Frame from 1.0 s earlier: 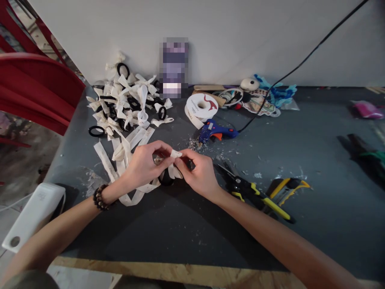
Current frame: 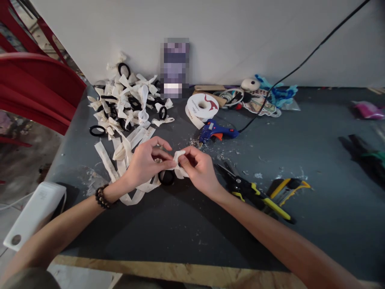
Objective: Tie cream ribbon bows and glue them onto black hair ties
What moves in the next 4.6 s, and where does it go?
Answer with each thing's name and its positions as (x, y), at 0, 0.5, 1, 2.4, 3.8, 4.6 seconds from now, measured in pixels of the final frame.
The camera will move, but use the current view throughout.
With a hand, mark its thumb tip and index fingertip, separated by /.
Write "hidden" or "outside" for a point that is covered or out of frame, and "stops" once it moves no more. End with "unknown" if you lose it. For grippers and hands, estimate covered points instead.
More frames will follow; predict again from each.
cream ribbon bow: (179, 162) (179, 161) (177, 161) (171, 155) (176, 157) (175, 158)
left hand: (179, 164)/(169, 153) (176, 158)/(178, 158) (178, 164)/(175, 166) (172, 153)/(166, 144) (178, 156)/(176, 160) (173, 157)/(170, 162)
right hand: (177, 156)/(178, 161) (178, 155)/(179, 159) (179, 157)/(179, 161) (181, 154)/(185, 145) (176, 157)/(181, 144) (175, 159)/(181, 145)

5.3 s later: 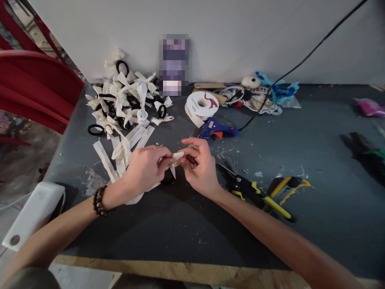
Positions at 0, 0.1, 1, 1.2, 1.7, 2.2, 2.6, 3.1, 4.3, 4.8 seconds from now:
cream ribbon bow: (177, 158) (177, 158) (180, 149) (181, 152) (177, 157) (177, 158) (175, 154) (174, 151) (175, 151) (176, 154)
left hand: (167, 158)/(168, 166) (166, 156)/(168, 164) (175, 157)/(170, 158) (173, 158)/(173, 159) (173, 164)/(170, 171) (168, 165)/(165, 170) (168, 155)/(167, 159) (173, 165)/(169, 159) (178, 154)/(173, 163) (176, 157)/(174, 157)
right hand: (177, 158)/(182, 145) (177, 157)/(183, 146) (176, 155)/(189, 134) (176, 155)/(188, 135) (173, 159)/(189, 139) (172, 160)/(192, 147) (173, 156)/(192, 144) (178, 152)/(195, 139) (176, 156)/(182, 138) (178, 156)/(186, 140)

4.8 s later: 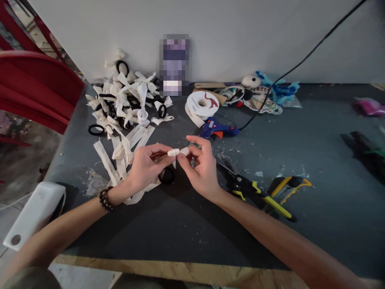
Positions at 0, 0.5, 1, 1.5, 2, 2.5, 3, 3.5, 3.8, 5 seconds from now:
cream ribbon bow: (176, 153) (178, 153) (175, 156) (175, 160) (168, 156) (170, 153) (174, 157) stops
left hand: (177, 157)/(175, 157) (171, 155)/(172, 154) (173, 162)/(169, 159) (173, 164)/(169, 165) (176, 161)/(170, 152) (178, 155)/(168, 163) (178, 159)/(169, 170) (175, 156)/(173, 156) stops
right hand: (179, 155)/(187, 139) (177, 155)/(183, 144) (178, 156)/(185, 147) (178, 159)/(181, 147) (177, 154)/(177, 155) (174, 156)/(174, 156) (176, 154)/(176, 157) (173, 157)/(173, 155) (175, 154)/(177, 159) (171, 159)/(173, 162)

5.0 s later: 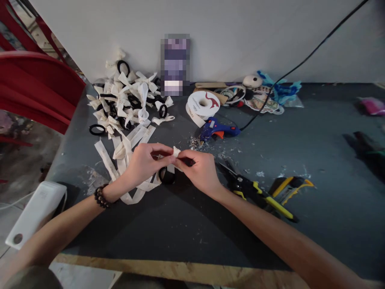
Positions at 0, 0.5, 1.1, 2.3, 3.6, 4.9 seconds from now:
left hand: (178, 158)/(177, 157) (176, 157)/(169, 159) (182, 163)/(178, 163) (183, 165)/(175, 159) (181, 163)/(177, 160) (172, 143)/(174, 154)
right hand: (171, 159)/(173, 162) (176, 155)/(175, 157) (180, 151)/(179, 155) (178, 156)/(179, 159) (190, 146)/(190, 136) (195, 141)/(189, 138)

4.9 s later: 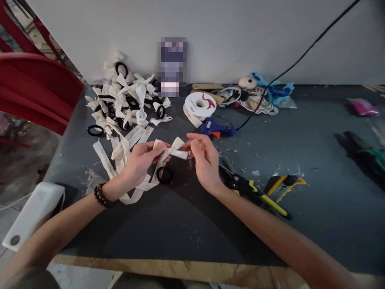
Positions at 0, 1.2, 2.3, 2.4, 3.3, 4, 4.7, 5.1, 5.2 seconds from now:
cream ribbon bow: (170, 151) (165, 160) (167, 152) (171, 150) (175, 159) stops
blue hot glue gun: (213, 128) (213, 128) (211, 130) (213, 130) (214, 137) (216, 131) (224, 128) (244, 109) (248, 105)
left hand: (169, 143)/(171, 154) (171, 151)/(170, 145) (160, 152)/(169, 150) (161, 153)/(171, 153) (160, 160)/(174, 163) stops
right hand: (192, 142)/(187, 139) (169, 160)/(171, 145) (216, 136)/(223, 126) (213, 139)/(221, 127) (217, 140)/(232, 143) (219, 137)/(234, 136) (226, 133)/(237, 132) unknown

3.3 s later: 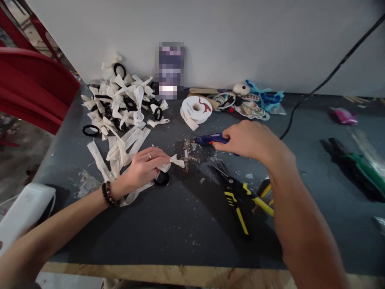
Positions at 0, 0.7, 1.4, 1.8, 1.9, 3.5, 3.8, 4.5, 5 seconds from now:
blue hot glue gun: (211, 140) (213, 135) (220, 131) (239, 114) (243, 110) (214, 135) (208, 133) (196, 129) (197, 128)
right hand: (213, 143)/(227, 147) (215, 140)/(229, 140) (222, 137)/(232, 136) unknown

